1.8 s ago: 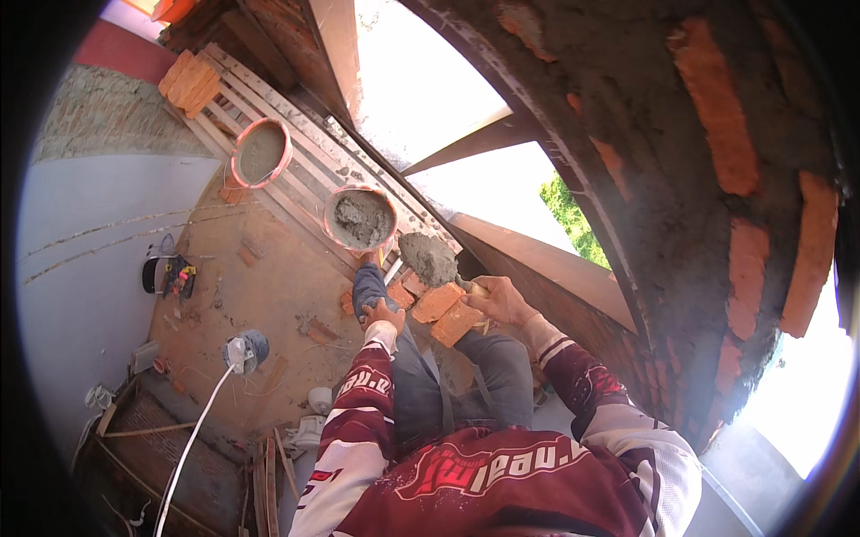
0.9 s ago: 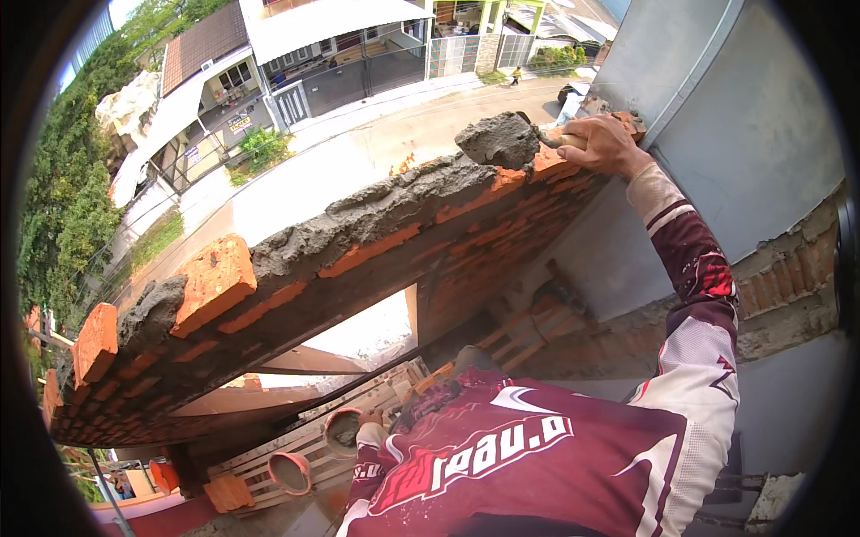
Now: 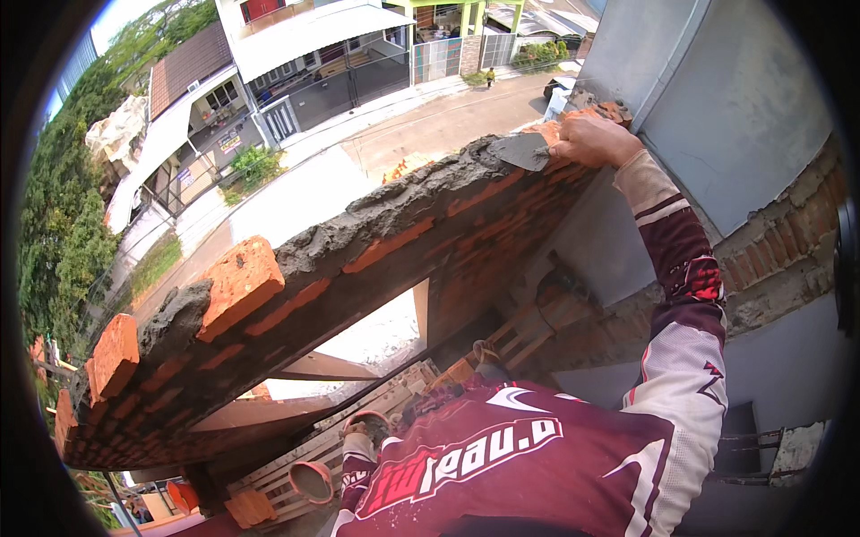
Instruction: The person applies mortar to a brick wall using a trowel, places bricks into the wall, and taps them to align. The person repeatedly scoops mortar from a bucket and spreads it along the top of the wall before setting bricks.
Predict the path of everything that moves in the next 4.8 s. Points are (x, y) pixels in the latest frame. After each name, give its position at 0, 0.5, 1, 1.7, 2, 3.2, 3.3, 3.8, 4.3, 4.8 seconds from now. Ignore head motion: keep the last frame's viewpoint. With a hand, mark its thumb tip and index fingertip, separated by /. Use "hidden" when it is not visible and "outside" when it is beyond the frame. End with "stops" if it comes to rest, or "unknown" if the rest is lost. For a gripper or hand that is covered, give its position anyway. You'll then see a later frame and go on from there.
trowel with wooden handle: (536, 150) (540, 110) (479, 132) (483, 231) (401, 303) (380, 425) stops
orange clay brick: (468, 378) (468, 378) (468, 378) (468, 378) (468, 378) (468, 378) (475, 378) (474, 375) (464, 354) (466, 361)
left hand: (358, 417)/(360, 421) (385, 446)/(385, 449) (377, 436)/(377, 439) (362, 417)/(362, 419) (386, 424)/(385, 427) (457, 432)/(441, 447) (457, 433)/(441, 447) (454, 399)/(443, 404) (467, 379)/(439, 393) (454, 382)/(436, 400)
right hand: (554, 151)/(569, 143) (567, 124)/(577, 116) (515, 152)/(517, 147) (494, 246)/(478, 250) (421, 324)/(418, 326) (464, 383)/(464, 372) (474, 385)/(481, 362) (474, 386)/(485, 356) (467, 359)/(464, 344) (468, 368)/(465, 343)

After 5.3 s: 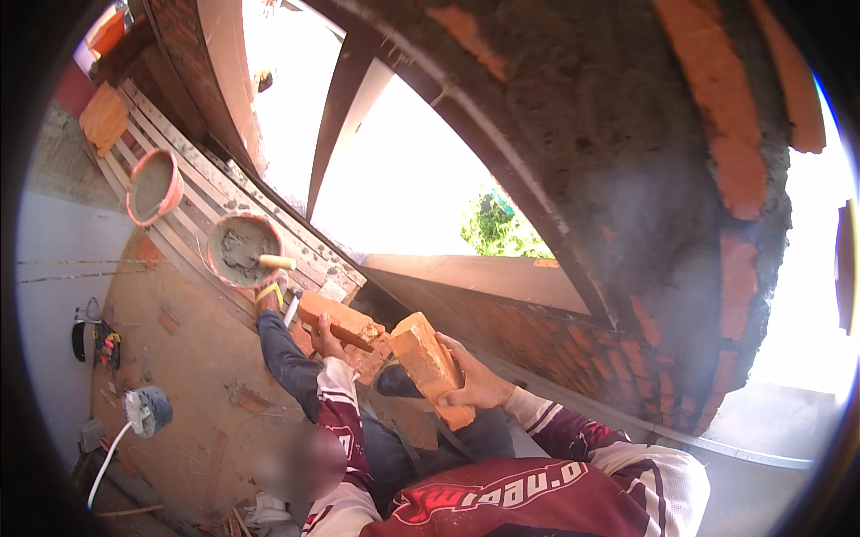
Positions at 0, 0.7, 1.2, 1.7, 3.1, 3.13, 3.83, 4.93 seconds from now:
orange clay brick: (431, 369) (796, 364) (782, 263) (776, 240) (778, 227) (777, 227) (788, 235) (788, 235)
orange clay brick: (339, 320) (208, 421) (250, 475) (210, 456) (187, 388) (191, 380) (742, 409) (770, 339)
left hand: (321, 317)/(320, 312) (172, 453)/(181, 402) (218, 461)/(230, 431) (192, 435)/(208, 401) (139, 382)/(166, 348) (140, 370)/(170, 340) (741, 436)/(707, 339) (280, 392)/(279, 400)
right hand: (440, 404)/(437, 336) (768, 407)/(802, 320) (765, 300)/(779, 221) (761, 291)/(768, 200) (760, 280)/(772, 184) (760, 278)/(771, 183) (721, 479)/(733, 346) (747, 366)/(766, 306)

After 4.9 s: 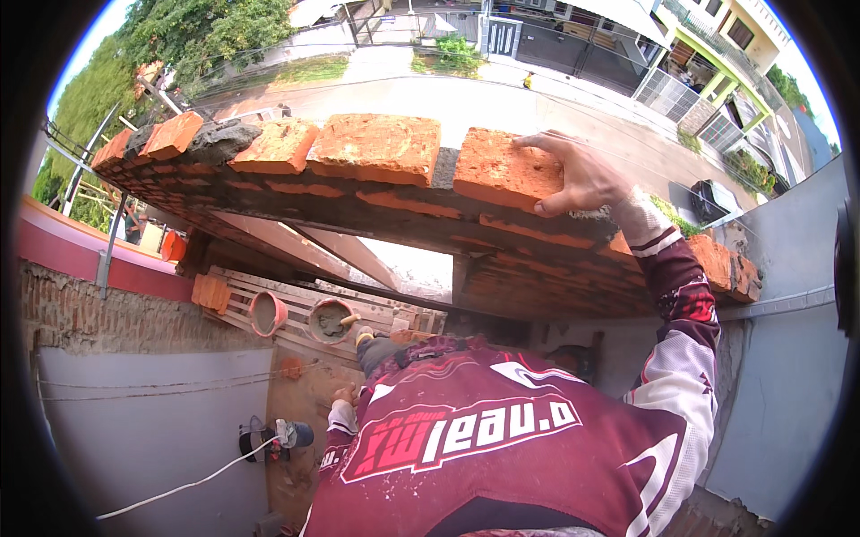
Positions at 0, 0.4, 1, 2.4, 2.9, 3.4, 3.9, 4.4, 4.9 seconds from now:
orange clay brick: (517, 170) (499, 170) (502, 169) (510, 174) (505, 182) (505, 182) (505, 182) (520, 173) (517, 174)
left hand: (353, 379)/(355, 386) (354, 372)/(356, 375) (352, 373)/(351, 376) (350, 371)/(351, 374) (356, 369)/(356, 372) (363, 371)/(361, 373) (360, 369)/(359, 373) (355, 377)/(355, 382) (352, 364)/(352, 367)
right hand: (547, 207)/(521, 144) (530, 204)/(505, 142) (529, 202)/(510, 141) (512, 203)/(481, 133) (448, 177)/(448, 103) (434, 179)/(441, 119) (429, 180)/(422, 116) (525, 185)/(529, 126) (557, 215)/(557, 150)

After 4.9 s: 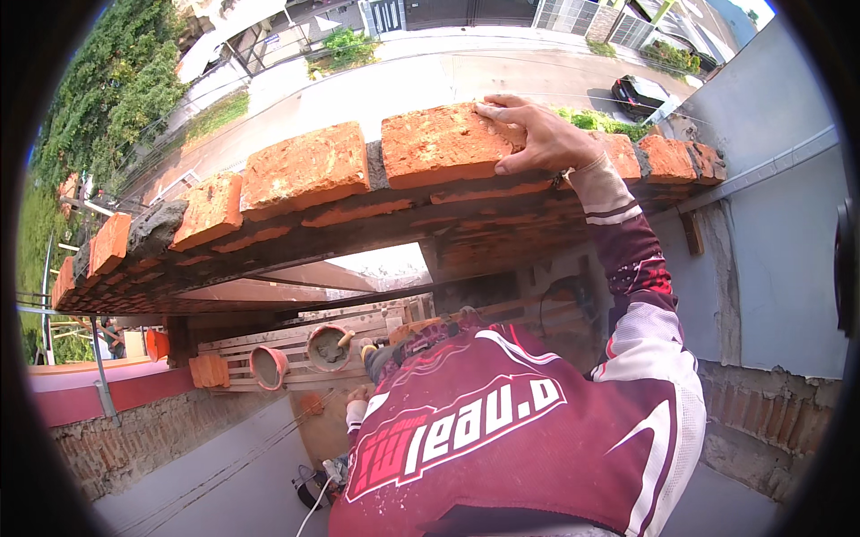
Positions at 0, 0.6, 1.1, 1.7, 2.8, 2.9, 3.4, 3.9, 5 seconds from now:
left hand: (366, 381)/(367, 383) (373, 377)/(373, 379) (393, 405)/(394, 408) (354, 368)/(362, 372) (383, 385)/(372, 389) (382, 384)/(371, 388) (381, 385)/(371, 389) (368, 378)/(364, 386) (325, 365)/(336, 365)
right hand: (504, 168)/(481, 105) (477, 158)/(464, 93) (455, 332)/(457, 331) (396, 319)/(411, 326) (352, 342)/(352, 337) (350, 339)/(350, 334) (353, 339)/(354, 335) (346, 333)/(343, 330) (338, 335)/(345, 343)

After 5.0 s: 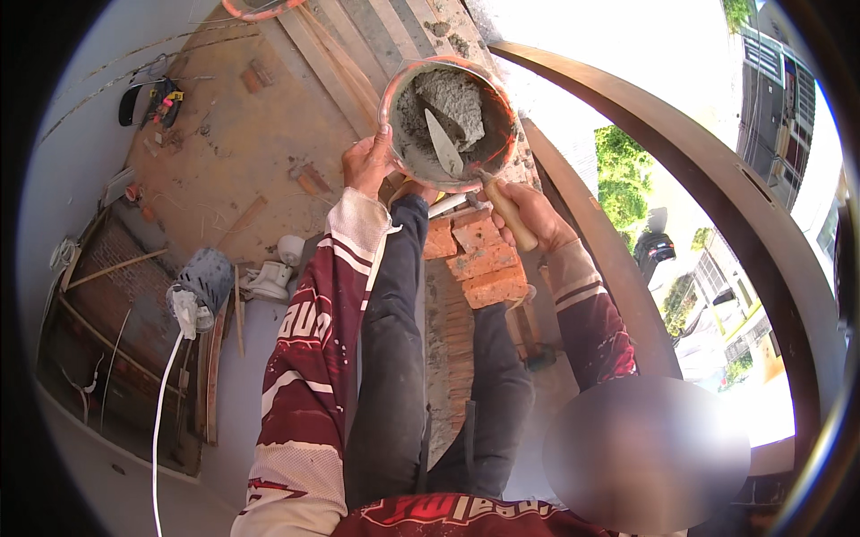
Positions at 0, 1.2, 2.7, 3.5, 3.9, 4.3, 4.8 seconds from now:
orange mortar bucket: (447, 122) (465, 117) (443, 122) stops
left hand: (385, 125)/(395, 138) (403, 111)/(408, 133) (364, 133)/(369, 145) (439, 351)/(420, 312) (417, 330)/(404, 286) (393, 315)/(392, 274) (383, 312)/(392, 277)
right hand: (501, 175)/(483, 194) (491, 190)/(486, 178) (481, 195)/(480, 194) outside unknown

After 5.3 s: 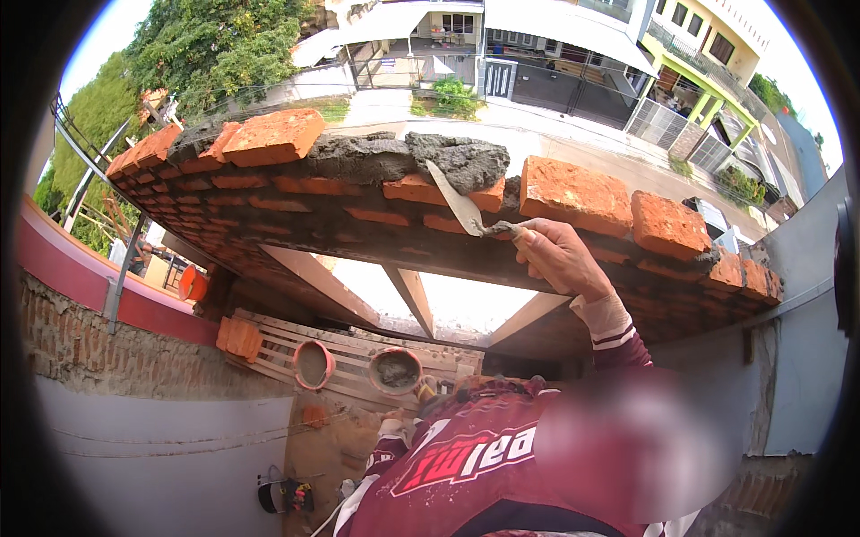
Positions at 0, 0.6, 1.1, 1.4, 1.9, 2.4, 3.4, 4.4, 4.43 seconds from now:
trowel with wooden handle: (477, 224) (531, 259) (429, 364) (389, 360) (409, 359) (417, 384) (412, 387) (483, 283) (497, 269)
left hand: (406, 425)/(400, 412) (425, 411)/(422, 416) (461, 423)/(434, 426) (456, 420)/(432, 426) (454, 421)/(432, 426) (456, 423)/(433, 427) (457, 424)/(433, 428) (432, 410)/(427, 416) (430, 412)/(425, 417)
right hand: (525, 232)/(512, 238) (560, 270)/(538, 279) (436, 371)/(442, 366) (398, 368)/(401, 365) (419, 365)/(420, 361) (420, 382)/(425, 383) (416, 385)/(422, 386) (512, 287)/(520, 294) (532, 270)/(532, 274)

